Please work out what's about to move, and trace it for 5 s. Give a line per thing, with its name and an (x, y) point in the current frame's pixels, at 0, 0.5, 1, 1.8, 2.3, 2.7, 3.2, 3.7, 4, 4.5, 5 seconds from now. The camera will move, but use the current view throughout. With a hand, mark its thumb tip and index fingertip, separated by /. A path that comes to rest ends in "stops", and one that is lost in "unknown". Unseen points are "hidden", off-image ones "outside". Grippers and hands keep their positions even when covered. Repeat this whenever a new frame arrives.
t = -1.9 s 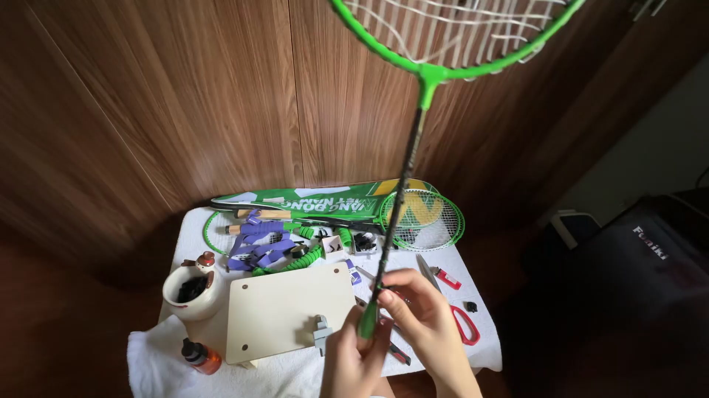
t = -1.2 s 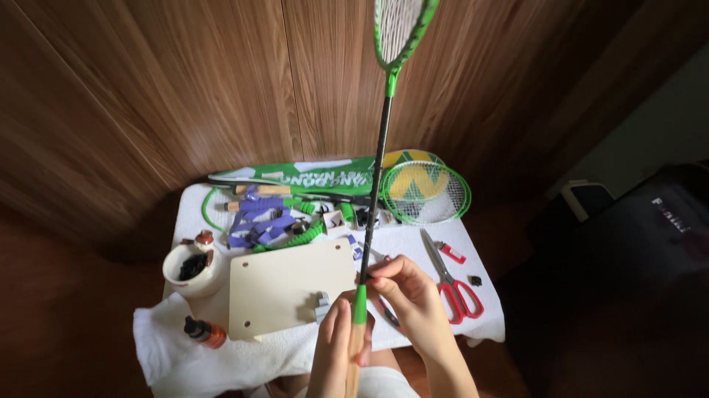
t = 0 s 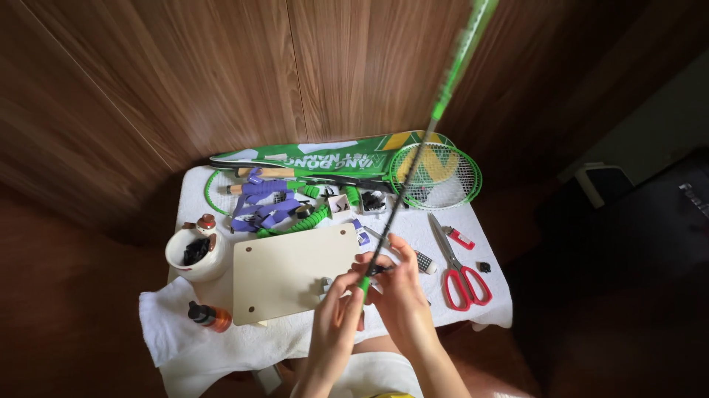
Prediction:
green badminton racket with loose strings: (421, 149) (381, 154) (478, 194) (374, 152) (422, 161) (480, 211) (478, 220) (403, 169) (400, 170) (367, 168) (224, 163)
strip of black tape: (378, 269) (367, 273) (381, 274) (376, 272) (374, 277) (379, 266) (376, 254) (378, 269) (362, 272) (384, 252) (399, 238)
left hand: (360, 292)/(367, 274) (367, 291)/(369, 285) (362, 286)/(354, 256) (366, 291)/(380, 292) (371, 287)/(372, 271) (361, 305)/(369, 277) (363, 299)/(367, 284) (370, 303)/(378, 306) (358, 297)/(367, 299) (350, 293)/(354, 285) (263, 281)/(271, 276)
right hand: (394, 265)/(387, 246) (372, 278)/(375, 273) (391, 279)/(387, 282) (386, 278)/(379, 279) (379, 294)/(384, 289) (384, 252)/(380, 245) (368, 227)/(371, 196) (390, 273)/(385, 249) (364, 282)/(367, 275) (380, 289)/(382, 283) (401, 257)/(394, 226)

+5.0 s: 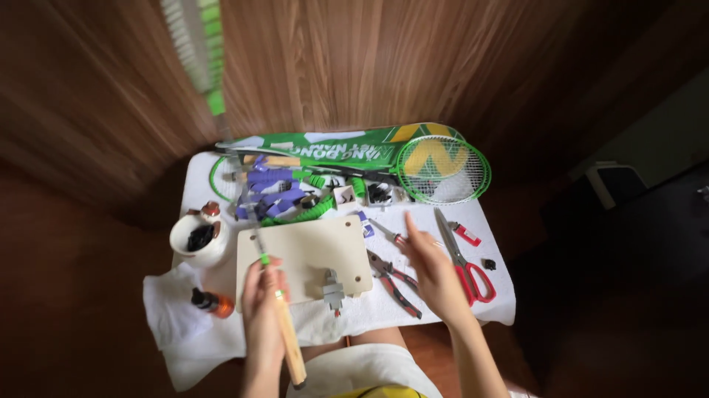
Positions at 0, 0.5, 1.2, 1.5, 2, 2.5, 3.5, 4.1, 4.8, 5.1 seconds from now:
green badminton racket with loose strings: (233, 149) (304, 163) (338, 168) (339, 167) (338, 166) (343, 171) (397, 164) (367, 154) (402, 144) (391, 136)
strip of black tape: (408, 232) (421, 220) (498, 258) (490, 264) (489, 261) (490, 262) (496, 268) stops
left hand: (269, 269)/(277, 265) (306, 297)/(314, 290) (323, 299)/(330, 296) (326, 299)/(333, 294) (339, 306)/(340, 291) (362, 311)/(363, 295) (374, 317)/(378, 303) (373, 314)/(380, 295) (379, 319)/(390, 298) (358, 311)/(395, 310)
right hand: (409, 250)/(403, 219) (413, 231)/(404, 229) (500, 262)/(508, 246) (489, 271)/(498, 265) (494, 263)/(489, 251) (446, 255)/(451, 235) (378, 294)/(376, 288) (377, 293)/(371, 281) (388, 283)/(385, 280) (395, 292)/(387, 287)

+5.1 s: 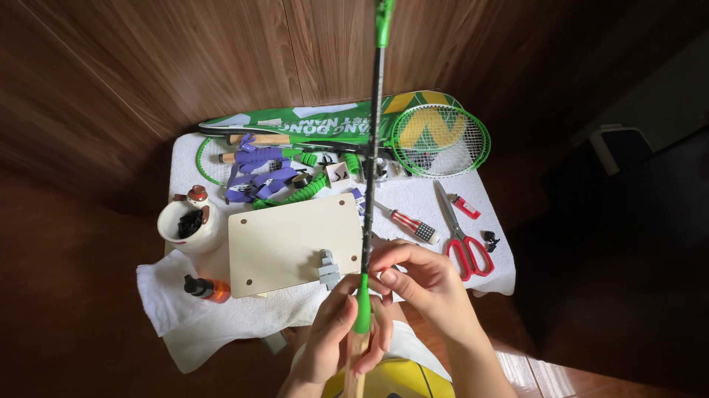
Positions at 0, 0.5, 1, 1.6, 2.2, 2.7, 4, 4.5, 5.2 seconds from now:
green badminton racket with loose strings: (376, 105) (378, 99) (397, 112) (404, 120) (428, 99) (374, 98) (388, 94) (386, 97) (356, 103)
left hand: (346, 296)/(385, 292) (349, 296)/(385, 310) (357, 300)/(370, 330) (368, 306)/(368, 336) (392, 309)/(394, 317) (362, 246)/(359, 228) (390, 267)/(383, 249) (396, 266)/(385, 246) (367, 244)/(363, 236)
right hand: (385, 274)/(377, 269) (388, 284)/(381, 277) (381, 278)/(379, 283) (383, 290)/(370, 291) (396, 244)/(377, 214) (407, 248)/(390, 267) (402, 269)/(385, 271) (404, 267)/(392, 265) (380, 262)/(382, 263)

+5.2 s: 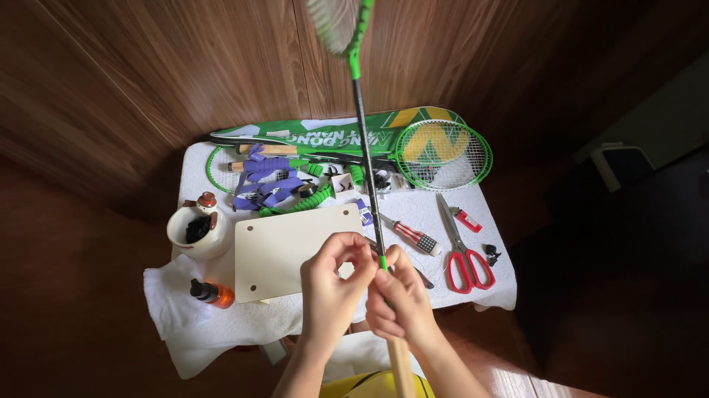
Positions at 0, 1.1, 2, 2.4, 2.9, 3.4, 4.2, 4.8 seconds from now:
green badminton racket with loose strings: (361, 119) (310, 146) (342, 141) (330, 149) (358, 139) (343, 141) (378, 147) (365, 144)
strip of black tape: hidden (352, 251) (363, 255) (350, 252) (357, 249) (372, 251) (364, 250) (370, 247)
left hand: (369, 255)/(365, 247) (344, 238)/(350, 239) (357, 249)/(368, 250) (339, 245)/(348, 249) (339, 258)/(357, 237) (376, 264)/(387, 257) (365, 268)/(374, 274) (365, 263)/(377, 257)
right hand: (381, 273)/(383, 274) (376, 261)/(360, 275) (370, 276)/(370, 275) (370, 272)/(353, 286) (391, 265)/(376, 273) (396, 266)/(373, 266) (366, 259)/(364, 257) (377, 259)/(378, 259)

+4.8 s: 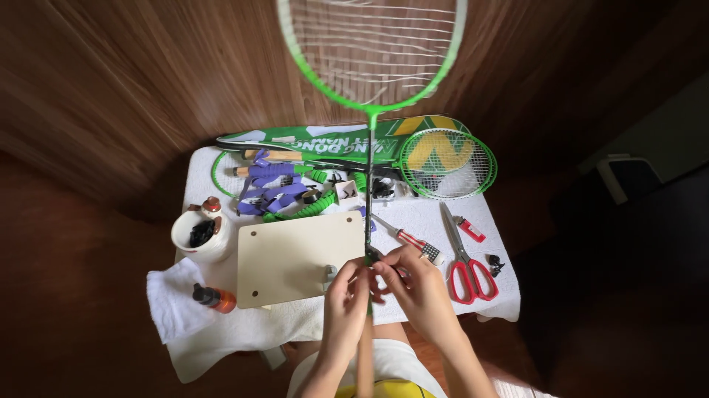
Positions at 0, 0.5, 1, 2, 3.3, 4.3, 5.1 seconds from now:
green badminton racket with loose strings: (371, 153) (391, 157) (374, 151) (378, 143) (396, 147) (317, 159) (329, 157)
strip of black tape: (374, 255) (377, 255) (383, 247) (374, 227) (372, 244) (492, 254) (499, 254)
left hand: (369, 271)/(380, 265) (372, 267)/(369, 266) (375, 255)/(367, 261) (375, 250)/(383, 244) (367, 253)/(373, 244) (316, 259)/(324, 249) (329, 264)/(337, 250)
right hand: (381, 268)/(381, 268) (377, 267)/(379, 266) (388, 261)/(390, 263) (376, 245)/(378, 231) (371, 264)/(377, 258) (500, 249)/(501, 245) (510, 258)/(510, 259)

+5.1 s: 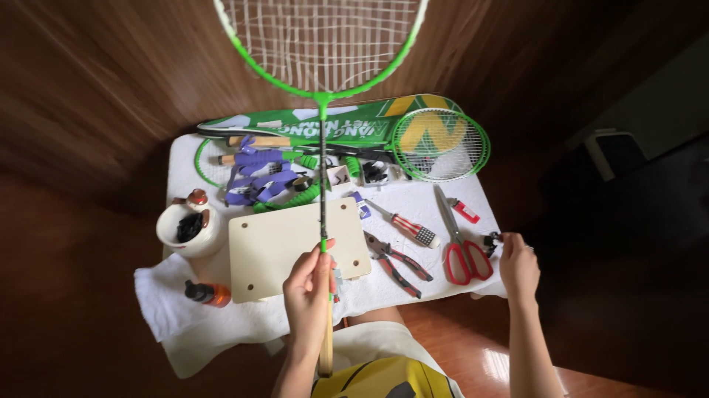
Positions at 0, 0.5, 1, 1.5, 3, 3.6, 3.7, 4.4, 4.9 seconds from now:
green badminton racket with loose strings: (322, 146) (337, 143) (317, 140) (337, 148) (322, 137) (344, 121) (337, 121) (333, 137) (321, 130)
strip of black tape: (496, 237) (491, 238) (482, 241) stops
left hand: (327, 258)/(335, 242) (341, 265)/(349, 251) (327, 268)/(348, 279) (346, 285)/(368, 300) (343, 256)/(331, 240) (353, 249)/(338, 220) (353, 241)/(350, 233) (331, 237)/(339, 240) (340, 253)/(333, 217)
right hand: (506, 240)/(505, 240) (456, 222)/(451, 212) (361, 254)/(343, 244) (360, 269)/(346, 271) (349, 281)/(348, 260) (367, 275)/(348, 268) (365, 277)/(347, 267) (364, 288)/(353, 303) (359, 283)/(349, 288)

